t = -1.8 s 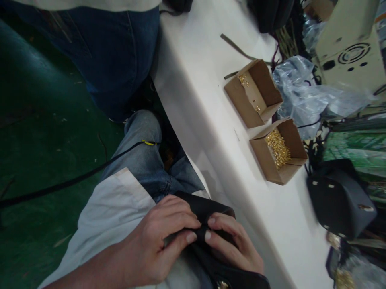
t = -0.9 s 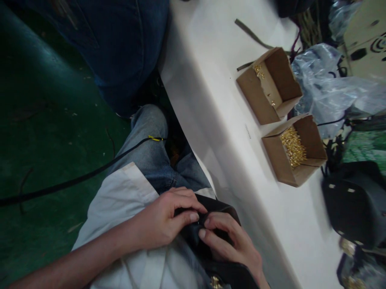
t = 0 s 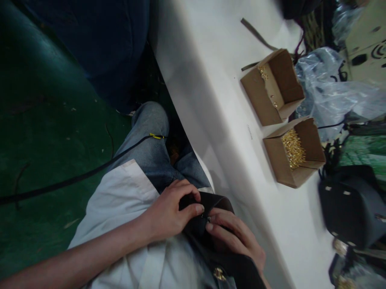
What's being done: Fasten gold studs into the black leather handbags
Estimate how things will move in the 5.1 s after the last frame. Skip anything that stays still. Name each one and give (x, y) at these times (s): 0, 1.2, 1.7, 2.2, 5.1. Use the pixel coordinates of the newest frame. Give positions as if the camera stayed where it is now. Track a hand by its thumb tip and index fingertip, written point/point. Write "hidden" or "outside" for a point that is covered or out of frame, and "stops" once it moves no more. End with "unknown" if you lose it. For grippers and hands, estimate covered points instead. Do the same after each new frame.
black leather handbag: (214, 253) (223, 255) (225, 257) (231, 260) (219, 245)
left hand: (200, 208)/(200, 205) (207, 224)/(197, 210) (203, 220)/(199, 221) (204, 217)/(203, 223) (194, 215)/(197, 224)
right hand: (215, 234)/(206, 230) (215, 220)/(208, 221) (211, 231)/(206, 229) unknown

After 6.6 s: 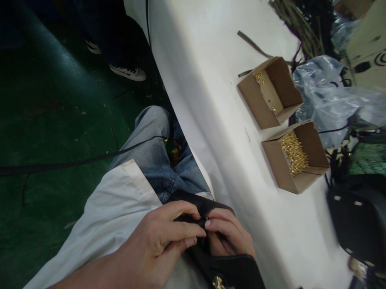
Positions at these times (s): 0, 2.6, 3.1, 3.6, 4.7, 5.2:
black leather handbag: (214, 258) (219, 264) (218, 269) (214, 253) (209, 265) (199, 260)
left hand: (191, 233)/(215, 238) (196, 219)/(213, 221) (190, 208)/(207, 199) (190, 208)/(193, 217) (180, 215)/(178, 228) (170, 218)/(176, 227)
right hand: (211, 224)/(206, 229) (264, 256)/(256, 260) outside (228, 232)/(227, 230) (190, 226)/(187, 227) (188, 232)/(183, 229)

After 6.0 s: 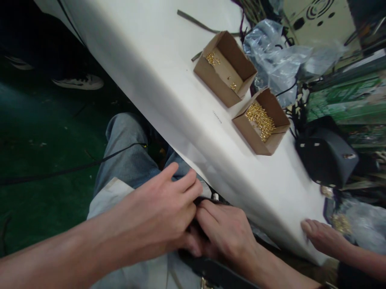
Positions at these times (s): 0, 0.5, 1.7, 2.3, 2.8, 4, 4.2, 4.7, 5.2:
black leather handbag: (214, 263) (204, 250) (204, 254) (204, 255) (208, 259) (208, 255) stops
left hand: (198, 233)/(184, 212) (183, 223)/(176, 224) (174, 225)/(170, 228) (168, 221)/(171, 218) (164, 223)/(172, 218) (168, 226)/(173, 226) (168, 226)/(174, 224) (168, 224)/(172, 225) (167, 222)/(173, 216)
right hand: (193, 220)/(196, 229) (183, 214)/(188, 221) (187, 225)/(184, 223) (184, 231)/(182, 233) (181, 226)/(180, 234) (180, 232)/(183, 233) (181, 234)/(185, 233) (177, 225)/(177, 227) (175, 211)/(167, 217)

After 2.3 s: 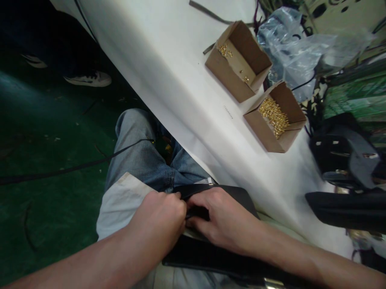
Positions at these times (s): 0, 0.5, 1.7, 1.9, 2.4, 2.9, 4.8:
black leather handbag: (214, 249) (217, 252) (218, 249) (217, 248) (217, 247) (217, 249) (222, 258)
left hand: (177, 214)/(179, 212) (173, 216)/(181, 212) (177, 219)/(181, 220) (177, 220)/(183, 218) (177, 217)/(181, 218) (176, 215)/(182, 210) (177, 234)/(181, 231)
right hand: (194, 225)/(192, 226) (191, 219)/(191, 227) (190, 225)/(193, 227) (190, 227)/(195, 227) (187, 218)/(187, 221) (184, 205)/(177, 210) unknown

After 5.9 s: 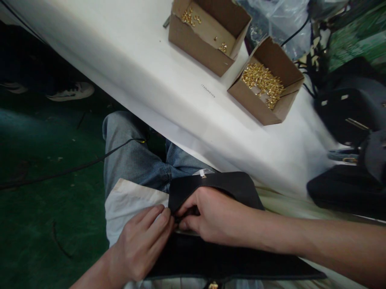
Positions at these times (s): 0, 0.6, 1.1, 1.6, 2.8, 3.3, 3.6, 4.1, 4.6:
black leather handbag: (220, 249) (219, 252) (218, 240) (213, 237) (208, 239) (210, 237) (210, 236) (211, 243) (215, 244)
left hand: (164, 231)/(175, 223) (166, 231)/(174, 224) (168, 235)/(174, 230) (167, 219)/(174, 212) (142, 230)/(161, 216) (155, 237)/(167, 220) (157, 240)/(170, 223) (155, 230)/(168, 218) (166, 210)/(177, 205)
right hand: (184, 227)/(170, 228) (182, 233)/(175, 232) (174, 210)/(178, 207) (174, 210)/(170, 213) (159, 205)/(162, 197) unknown

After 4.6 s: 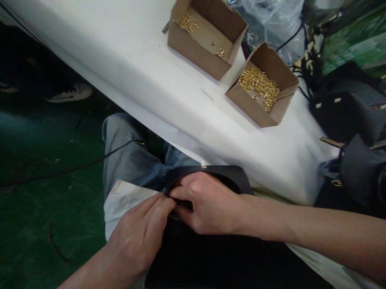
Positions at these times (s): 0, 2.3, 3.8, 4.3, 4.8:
black leather handbag: (214, 245) (167, 229) (183, 247) (185, 246) (194, 246)
left hand: (166, 211)/(177, 206) (165, 200)/(195, 203) unknown
right hand: (179, 208)/(183, 214) (188, 242)/(190, 238) (187, 219)/(191, 228) (174, 214)/(178, 216) (172, 204)/(174, 209)

